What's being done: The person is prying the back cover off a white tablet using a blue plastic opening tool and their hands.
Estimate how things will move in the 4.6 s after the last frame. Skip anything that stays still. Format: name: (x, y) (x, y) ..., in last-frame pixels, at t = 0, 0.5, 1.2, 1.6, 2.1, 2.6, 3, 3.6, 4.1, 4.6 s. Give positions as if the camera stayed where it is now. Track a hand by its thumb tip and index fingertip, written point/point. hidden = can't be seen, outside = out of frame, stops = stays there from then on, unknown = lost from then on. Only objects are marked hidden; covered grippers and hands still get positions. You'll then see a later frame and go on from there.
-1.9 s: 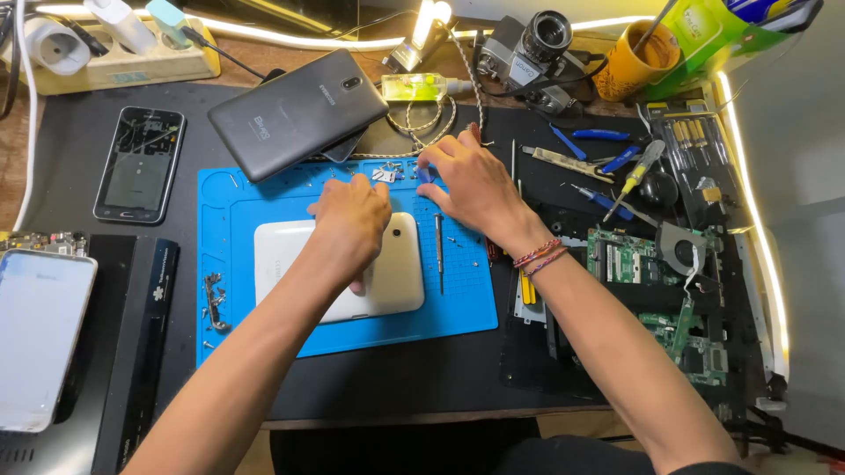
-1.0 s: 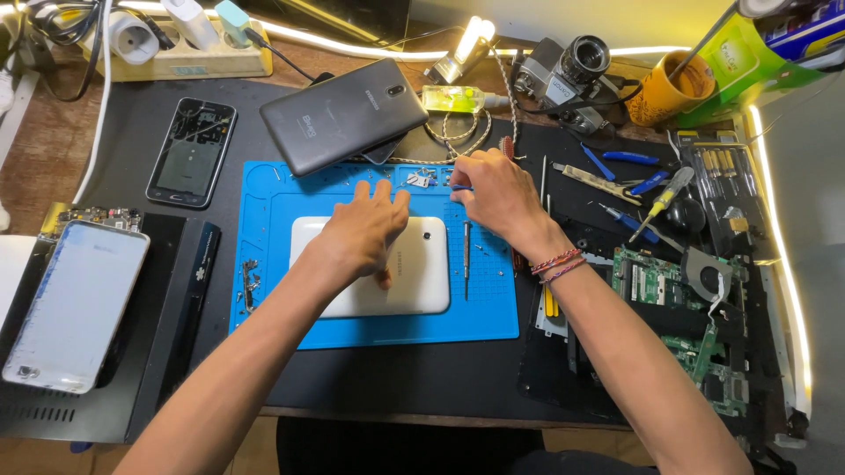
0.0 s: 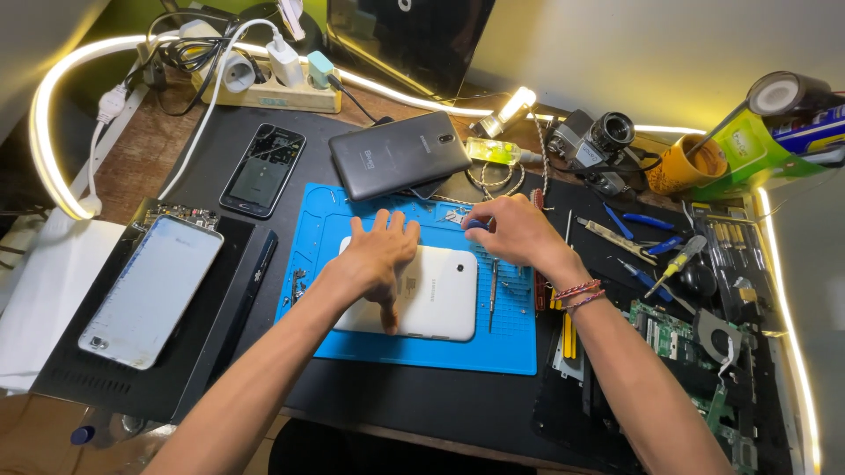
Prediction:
white tablet: (405, 289) (411, 286) (411, 268) (413, 266) (413, 269) (410, 269) (412, 267) (404, 264) (396, 267) (395, 273)
blue plastic opening pick: (474, 226) (463, 211) (448, 236) (447, 237) (439, 243) (439, 250) (445, 251) (442, 246) (426, 253) (416, 264)
left hand: (380, 314)/(406, 248) (413, 294)/(410, 259) (411, 273)/(406, 244) (410, 269)/(404, 245) (406, 268)/(407, 244) (410, 272)/(412, 250) (411, 276)/(407, 247) (406, 276)/(385, 244) (405, 276)/(384, 248) (417, 285)/(380, 258)
right hand: (471, 232)/(468, 229) (449, 224)/(447, 215) (444, 242)/(446, 221) (447, 240)/(452, 224) (442, 243)/(445, 233) (443, 245)/(444, 239) (442, 247)/(450, 238) (444, 246)/(453, 233) (431, 252)/(435, 244) (420, 261)/(429, 260)

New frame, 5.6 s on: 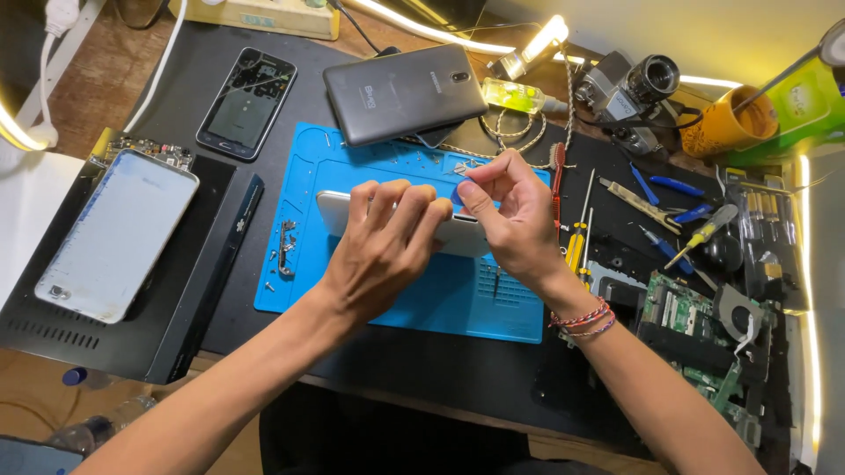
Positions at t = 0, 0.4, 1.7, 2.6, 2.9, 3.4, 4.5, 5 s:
blue plastic opening pick: (461, 195) (464, 186) (474, 172) (462, 194) (461, 194) (467, 190) (457, 196) (452, 194)
left hand: (436, 217)/(438, 213) (442, 203)/(441, 199) (413, 200)/(434, 190) (419, 190)/(430, 199) (421, 189)/(426, 201) (427, 192)/(431, 196) (427, 198)/(430, 197) (429, 198)/(432, 198)
right hand: (462, 182)/(467, 175) (463, 173)/(470, 168) (473, 170)/(476, 153) (463, 198)/(462, 191) (460, 196)/(461, 194) (464, 196)/(465, 191) (462, 203)/(456, 203) (449, 190)/(441, 179)

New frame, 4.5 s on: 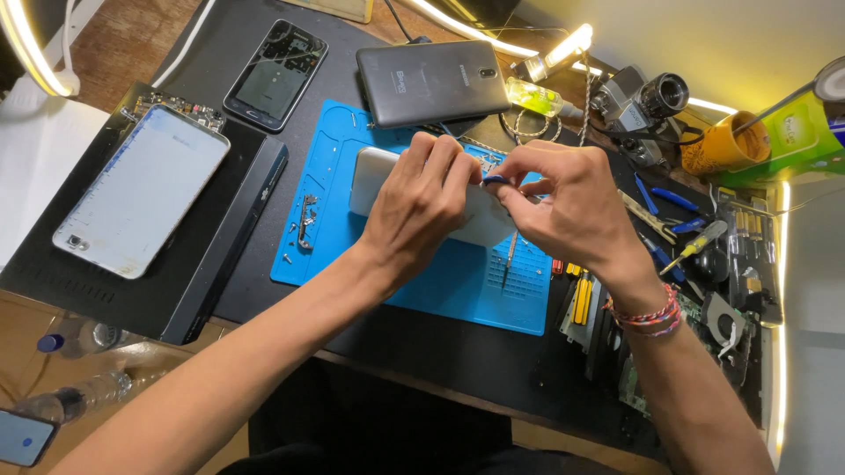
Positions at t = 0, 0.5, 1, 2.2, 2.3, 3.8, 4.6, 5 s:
white tablet: (434, 197) (434, 199) (430, 201) (436, 204) (439, 203) (482, 190) (484, 184) (489, 185)
blue plastic opening pick: (496, 181) (495, 177) (490, 180) (489, 178) (496, 176) (567, 165) hidden hidden
left hand: (458, 183)/(467, 180) (461, 183)/(470, 181) (464, 174)/(469, 187) (456, 214)/(417, 178) (458, 213)/(419, 176) (563, 174)/(527, 136) (554, 123)/(529, 122) (565, 127)/(550, 119)
right hand: (500, 188)/(495, 187) (493, 173)/(487, 161) (486, 186)/(492, 178) (487, 186)/(487, 168) (495, 184)/(499, 169) (587, 147)/(562, 137) (574, 128)/(555, 114) (597, 133)/(573, 113)

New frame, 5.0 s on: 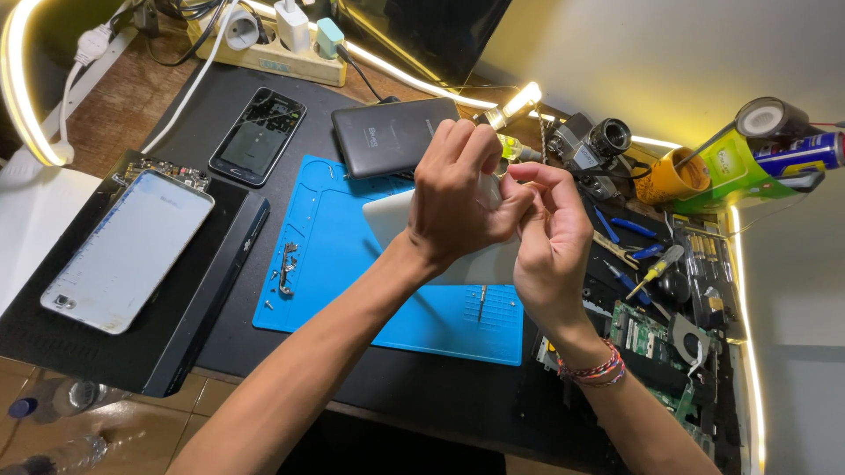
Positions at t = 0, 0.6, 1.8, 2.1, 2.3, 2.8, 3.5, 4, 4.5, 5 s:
white tablet: (446, 234) (448, 231) (429, 223) (426, 224) (430, 224) (434, 225) (437, 225) (444, 223) (460, 226) (448, 213)
blue plastic opening pick: hidden (510, 206) (483, 164) (473, 163) (480, 161) (491, 165) (498, 164) (500, 166) (510, 175) (501, 184)
left hand: (507, 180)/(491, 175) (496, 173)/(477, 172) (462, 132)/(463, 144) (457, 131)/(460, 143) (461, 134)/(467, 143) (475, 145)/(479, 143) (489, 154)/(484, 146) (483, 153)/(480, 155) (493, 159)/(487, 165) (455, 138)/(456, 148)
right hand: (533, 185)/(511, 169) (525, 182)/(507, 168) (485, 168)/(498, 156) (474, 168)/(484, 170) (481, 161)/(491, 158) (488, 170)/(502, 164) (493, 175)/(504, 166) (495, 169)/(510, 171) (508, 180)/(524, 177) (500, 187)/(515, 189)

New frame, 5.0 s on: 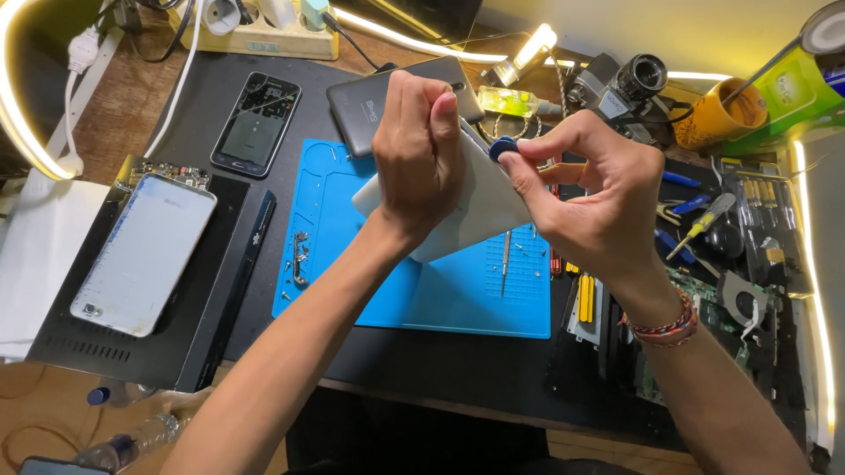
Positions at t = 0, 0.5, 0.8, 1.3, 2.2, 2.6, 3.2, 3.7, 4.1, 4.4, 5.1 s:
white tablet: (445, 189) (430, 195) (433, 199) (455, 194) (441, 194) (431, 188) (437, 195) (439, 196) (439, 194) (448, 198) (466, 199)
blue plastic opening pick: (503, 149) (488, 153) (488, 143) (514, 150) (494, 153) (501, 159) (503, 167) (503, 168) (503, 169) (513, 181) (542, 182)
left hand: (442, 101)/(449, 113) (454, 121)/(444, 123) (459, 123)/(454, 122) (484, 125)/(476, 123) (465, 119)/(457, 121) (429, 105)/(420, 114) (448, 119)/(437, 121) (459, 121)/(441, 123) (471, 134)/(438, 125) (479, 148)/(448, 134) (511, 148)/(485, 132)
right hand: (502, 153)/(520, 153) (497, 156)/(507, 173) (485, 148)/(502, 152) (514, 158)/(530, 158) (500, 160)/(506, 173) (501, 163)/(515, 162) (506, 176)/(516, 172) (521, 174)/(523, 195) (511, 175)/(520, 184) (516, 186)/(530, 184) (555, 188)/(559, 199)

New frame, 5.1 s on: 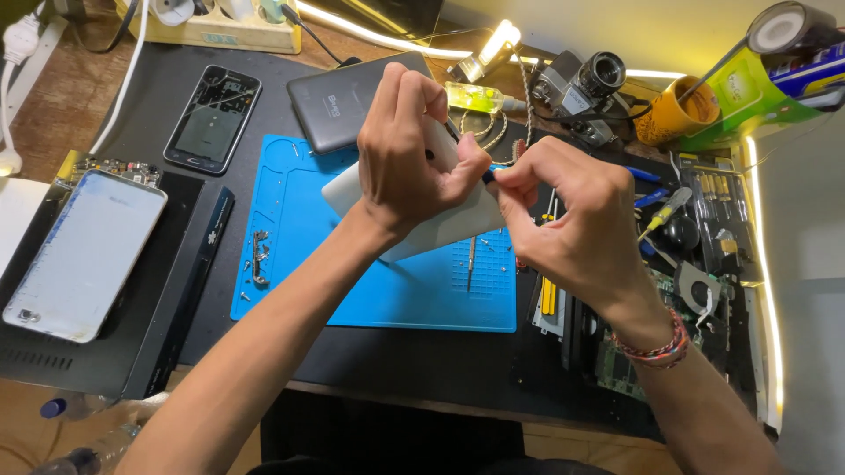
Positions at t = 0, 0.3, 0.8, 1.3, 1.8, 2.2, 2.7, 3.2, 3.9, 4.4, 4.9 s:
white tablet: (417, 193) (422, 192) (417, 189) (409, 188) (389, 180) (380, 180) (338, 209) (302, 231) (308, 231) (330, 213) (324, 213)
blue plastic opening pick: (490, 174) (489, 171) (492, 170) (482, 169) (443, 148) (447, 154) (378, 173) (316, 203) (328, 202) (344, 171) (360, 156)
left hand: (460, 141)/(432, 125) (462, 135)/(435, 121) (468, 136)/(442, 118) (454, 128)/(425, 115) (403, 110)/(379, 100) (413, 118)/(379, 100) (342, 141)/(301, 129) (300, 179)/(249, 171) (300, 176)/(248, 173) (321, 155)/(266, 150) (317, 167)/(258, 163)
right hand: (503, 181)/(506, 191) (501, 180)/(506, 188) (502, 178)/(503, 181) (491, 172)/(494, 166) (463, 235)/(459, 243) (458, 234)/(454, 233) (444, 219)/(450, 212) (317, 234)/(314, 201) (318, 203)/(336, 202) (363, 169)/(381, 157) (366, 174)/(369, 154)

